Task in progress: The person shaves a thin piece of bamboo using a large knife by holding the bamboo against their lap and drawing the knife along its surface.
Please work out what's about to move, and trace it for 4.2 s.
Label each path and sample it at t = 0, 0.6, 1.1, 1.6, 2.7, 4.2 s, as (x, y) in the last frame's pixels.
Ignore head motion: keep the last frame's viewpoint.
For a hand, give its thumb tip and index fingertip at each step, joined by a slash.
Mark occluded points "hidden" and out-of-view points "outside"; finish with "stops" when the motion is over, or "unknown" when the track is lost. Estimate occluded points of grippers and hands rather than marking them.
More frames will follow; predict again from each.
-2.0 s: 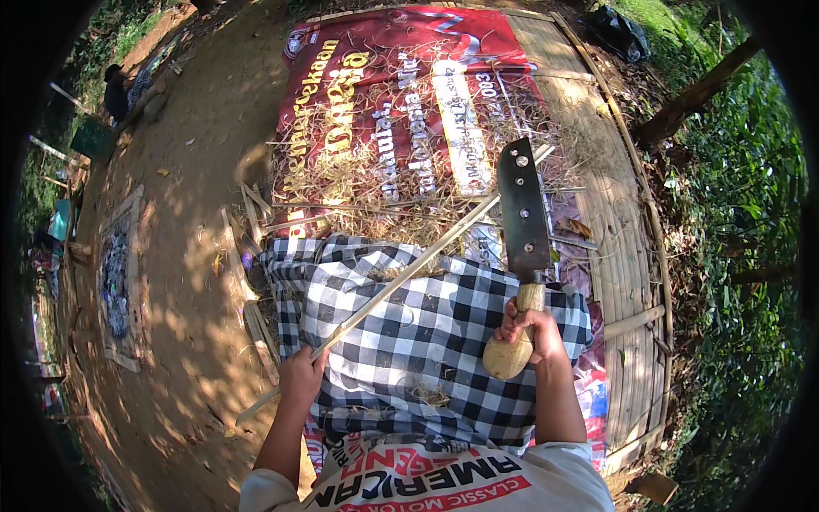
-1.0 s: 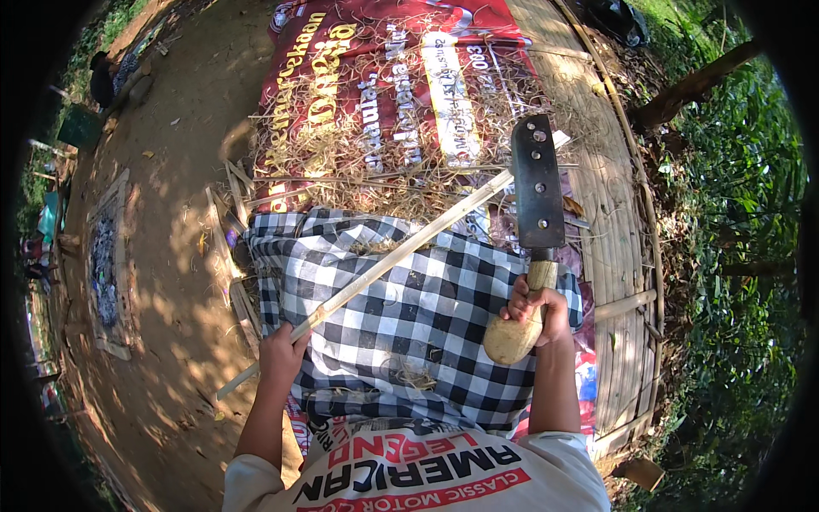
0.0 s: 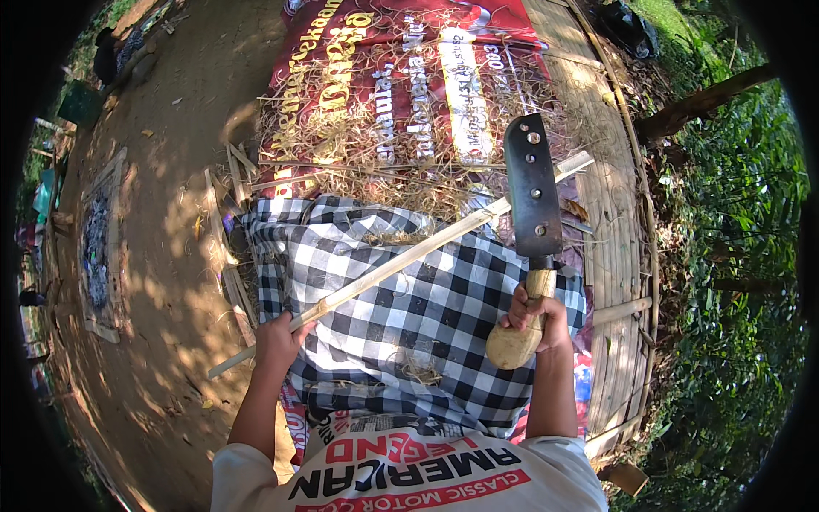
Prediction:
large knife with wooden handle: (537, 232) (468, 249) (493, 243) (438, 285) (441, 280) (430, 294)
thin bamboo strip: (397, 264) (393, 264) (394, 267) (386, 273) (387, 257) (378, 263)
left hand: (313, 325)/(289, 332) (312, 325)/(291, 329) (316, 325)/(295, 327) (315, 325)/(291, 330) (317, 319)/(294, 329) (316, 326)/(308, 321)
right hand: (531, 309)/(523, 298) (475, 334)/(469, 319) (488, 326)/(483, 315) (457, 366)/(449, 354) (450, 369)/(439, 355) (446, 379)/(436, 363)

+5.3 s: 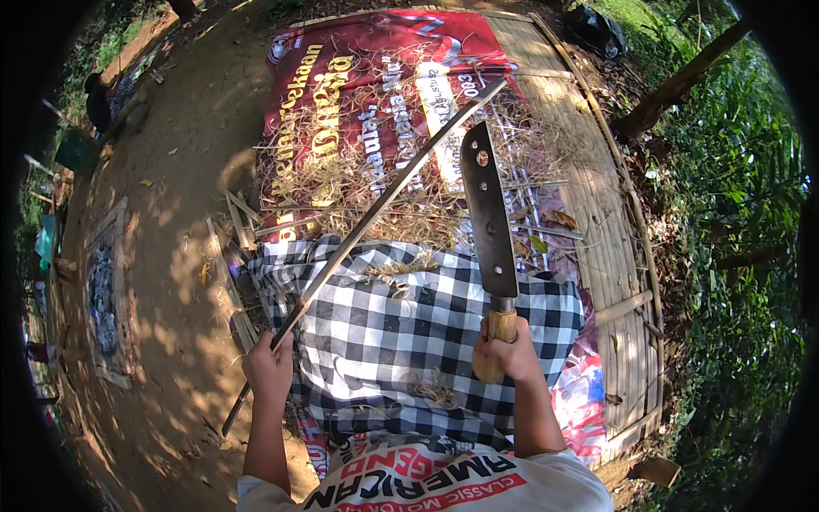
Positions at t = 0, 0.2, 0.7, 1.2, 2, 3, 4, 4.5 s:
large knife with wooden handle: (495, 253) (483, 254) (415, 261) (369, 315) (401, 266) (454, 227) (458, 206) (480, 200)
thin bamboo strip: (357, 233) (391, 272) (385, 276) (384, 279) (374, 284) (379, 275) (388, 273) (392, 271)
left hand: (287, 335)/(279, 349) (317, 356)/(304, 368) (323, 358)/(314, 372) (322, 357)/(311, 377) (322, 355)/(310, 374) stops
right hand: (485, 344)/(486, 334) (481, 342)/(484, 336) (460, 328)/(466, 316) (436, 332)/(437, 313) (454, 308)/(462, 293) (507, 252)/(508, 240) (501, 248)/(504, 239) (519, 238)/(527, 227)

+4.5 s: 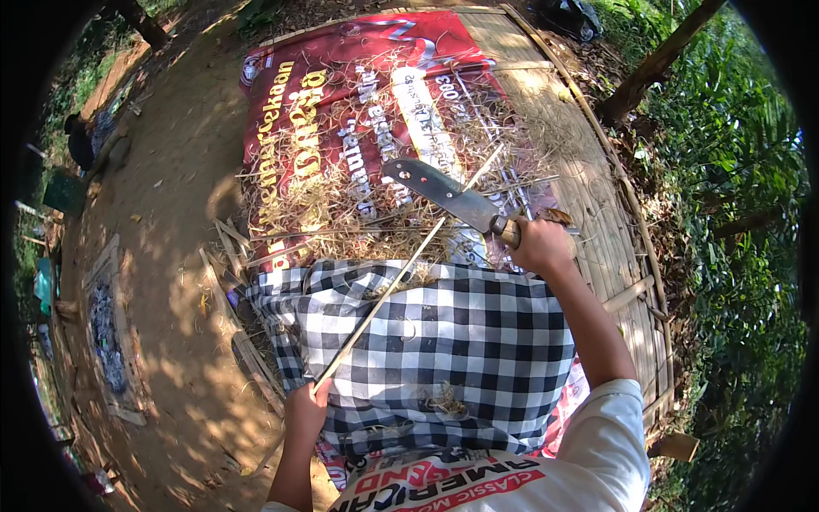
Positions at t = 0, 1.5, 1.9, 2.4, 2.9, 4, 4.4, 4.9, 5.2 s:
large knife with wooden handle: (471, 209) (454, 224) (503, 183) (437, 254) (556, 179) (417, 220) (405, 261) (448, 222) (455, 209)
thin bamboo strip: (390, 289) (384, 285) (386, 283) (380, 284) (387, 265) (380, 274) (373, 293) (378, 289) (375, 286)
left hand: (328, 381)/(319, 397) (326, 374)/(317, 389) stops
right hand: (514, 243)/(521, 230) (502, 259)/(505, 252) (528, 229)/(533, 225) (499, 258)/(501, 245) (544, 228)/(544, 232) (452, 282)/(457, 265) (463, 287)/(462, 274) (500, 255)/(502, 247) (500, 250)/(502, 244)

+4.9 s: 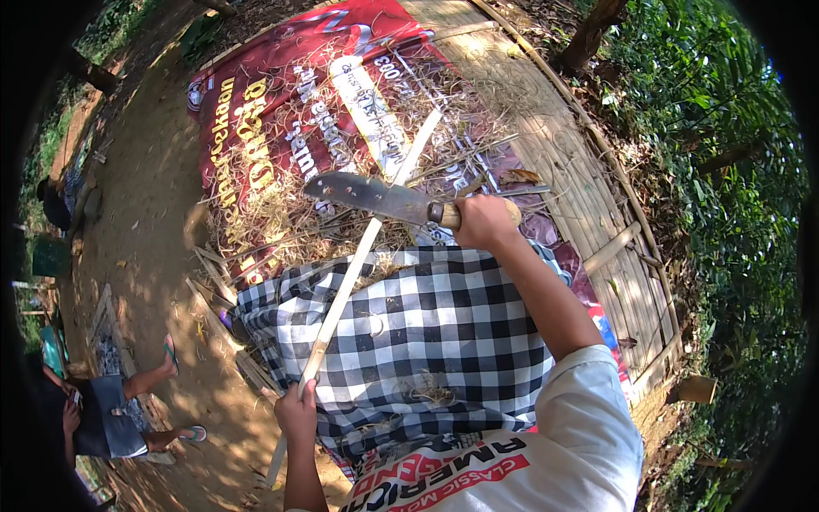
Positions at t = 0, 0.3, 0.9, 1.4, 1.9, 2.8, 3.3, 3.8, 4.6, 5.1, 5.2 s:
large knife with wooden handle: (404, 205) (407, 190) (406, 197) (448, 165) (497, 132) (464, 140) (482, 155) (463, 208) (467, 248) (483, 235) (439, 283)
thin bamboo strip: (348, 285) (345, 283) (351, 280) (361, 278) (365, 282) (359, 283) (351, 270) (383, 269) (383, 283) (386, 280) (377, 295)
right hand: (464, 229)/(465, 220) (462, 225)/(464, 218) (459, 229)/(463, 218) (490, 204)/(495, 196) (518, 184)/(528, 176) (496, 192)/(502, 188) (484, 232)/(485, 227) (483, 305)/(473, 281) (499, 337)/(485, 317) (496, 333)/(483, 314) (479, 357)/(464, 340)

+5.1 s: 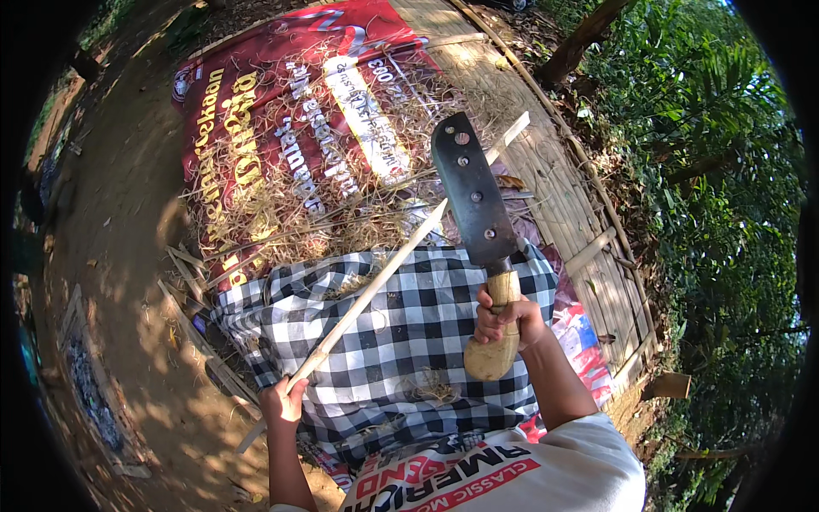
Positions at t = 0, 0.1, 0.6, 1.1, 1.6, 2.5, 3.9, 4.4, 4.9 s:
large knife with wooden handle: (488, 234) (443, 281) (450, 272) (489, 236) (453, 268) (411, 312) (433, 290) (411, 312) (396, 324)
thin bamboo strip: (379, 282) (370, 297) (371, 296) (376, 284) (373, 290) (365, 306) (349, 313) (345, 309) (343, 320)
left hand: (305, 379)/(293, 388) (304, 380)/(291, 388) (307, 382)/(295, 391) (308, 381)/(299, 388) (308, 381)/(299, 386) (308, 383)/(297, 389) (297, 402)/(298, 413) (308, 391)/(301, 416) (308, 385)/(302, 408)
right hand: (502, 327)/(487, 310) (485, 352)/(469, 336) (493, 345)/(474, 330) (505, 328)/(489, 311) (483, 350)/(466, 333) (460, 384)/(440, 366) (453, 356)/(457, 342) (452, 374)/(452, 357) (438, 390)/(433, 380)

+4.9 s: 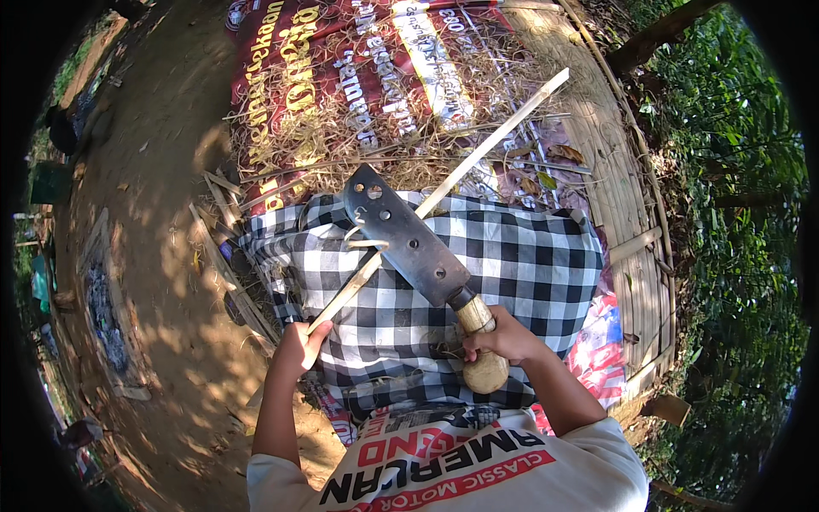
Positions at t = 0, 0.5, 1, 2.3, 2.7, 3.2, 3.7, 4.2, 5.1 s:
large knife with wooden handle: (435, 271) (478, 235) (423, 279) (459, 250) (445, 264) (414, 300) (473, 261) (559, 239) (515, 229)
thin bamboo strip: (377, 260) (396, 245) (373, 262) (388, 244) (385, 246) (391, 241) (391, 235) (418, 232) (414, 246)
right hand: (464, 350)/(461, 337) (474, 315)/(482, 310) (449, 360)/(448, 346) (453, 331)/(459, 322) (453, 353)/(453, 340) (456, 365)/(453, 352) (470, 334)/(477, 326) (531, 303)/(537, 300) (519, 304)/(523, 294)

